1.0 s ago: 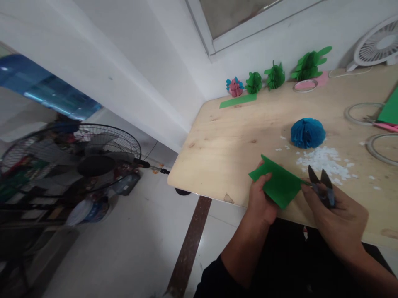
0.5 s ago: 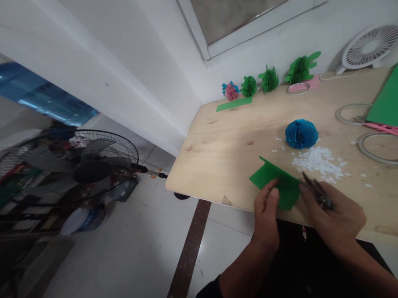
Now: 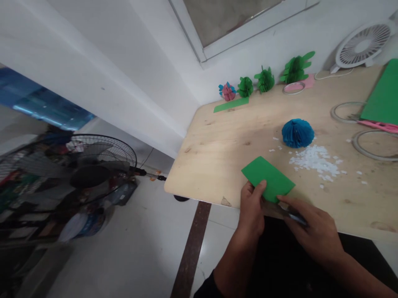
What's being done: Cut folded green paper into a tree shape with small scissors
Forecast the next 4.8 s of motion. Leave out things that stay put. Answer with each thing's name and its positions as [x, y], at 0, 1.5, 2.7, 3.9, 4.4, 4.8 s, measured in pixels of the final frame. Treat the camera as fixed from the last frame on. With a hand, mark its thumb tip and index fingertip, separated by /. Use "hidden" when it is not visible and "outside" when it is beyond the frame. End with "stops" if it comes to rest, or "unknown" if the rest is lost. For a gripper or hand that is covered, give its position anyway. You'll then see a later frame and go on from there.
folded green paper: [268, 179] [262, 188] [261, 196] [267, 195] stops
small gray-blue scissors: [293, 215] [295, 221] [291, 228] hidden hidden [292, 227]
left hand: [266, 179]/[264, 178] [263, 183]/[259, 195] [281, 221]/[276, 193] [281, 217]/[280, 189] [282, 213]/[273, 181] [283, 213]/[274, 182]
right hand: [284, 208]/[276, 201] [290, 211]/[280, 218] [282, 219]/[284, 243] unknown

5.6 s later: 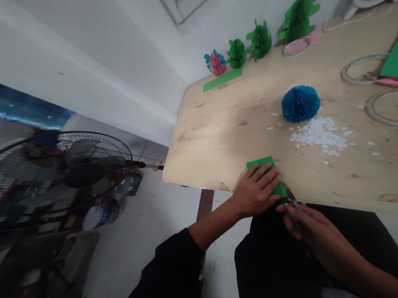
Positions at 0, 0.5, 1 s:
small gray-blue scissors: [294, 209] [297, 214] [298, 217]
left hand: [281, 200]/[281, 177] [279, 210]/[283, 181] [276, 211]/[283, 185]
right hand: [284, 202]/[284, 219] [288, 205]/[287, 222] [291, 208]/[285, 218]

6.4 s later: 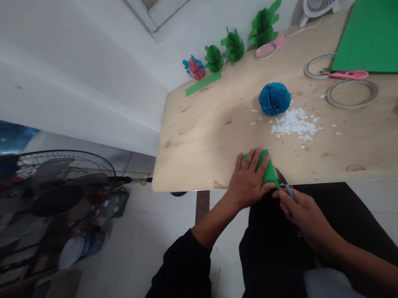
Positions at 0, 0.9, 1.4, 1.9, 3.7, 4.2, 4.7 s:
small gray-blue scissors: hidden [290, 199] [289, 199] [291, 194] [292, 190] [292, 189] [293, 187]

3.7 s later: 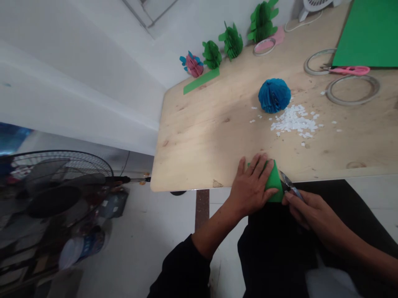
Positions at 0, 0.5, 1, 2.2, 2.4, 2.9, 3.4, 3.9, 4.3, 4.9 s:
small gray-blue scissors: [292, 189] [292, 187] [293, 185] [302, 188] [302, 191] [301, 195] [295, 198] [292, 191] stops
left hand: [279, 192]/[272, 162] [279, 191]/[272, 162] [279, 191]/[272, 162] [279, 213]/[272, 177] [276, 207]/[272, 176] [263, 187]/[269, 179] [260, 186]/[267, 186] [273, 186]/[271, 163] [277, 192]/[271, 164] [279, 195]/[275, 166]
right hand: [280, 192]/[289, 210] [282, 190]/[297, 210] [284, 187]/[291, 205] [297, 197]/[293, 206] [300, 200]/[292, 206] [298, 201]/[289, 210] [288, 198]/[286, 210] [283, 189]/[296, 216] [280, 187]/[291, 213] [291, 200]/[288, 213]

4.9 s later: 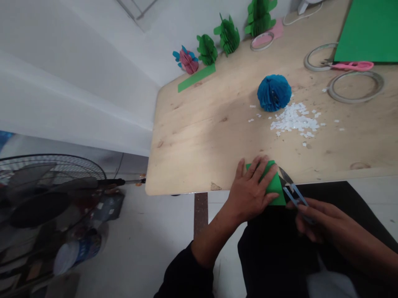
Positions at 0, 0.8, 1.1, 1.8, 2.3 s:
small gray-blue scissors: [292, 191] [287, 184] stops
right hand: [293, 203]/[289, 215] [281, 197]/[299, 219] [280, 192]/[298, 215] [282, 189]/[296, 215] [284, 187]/[288, 211]

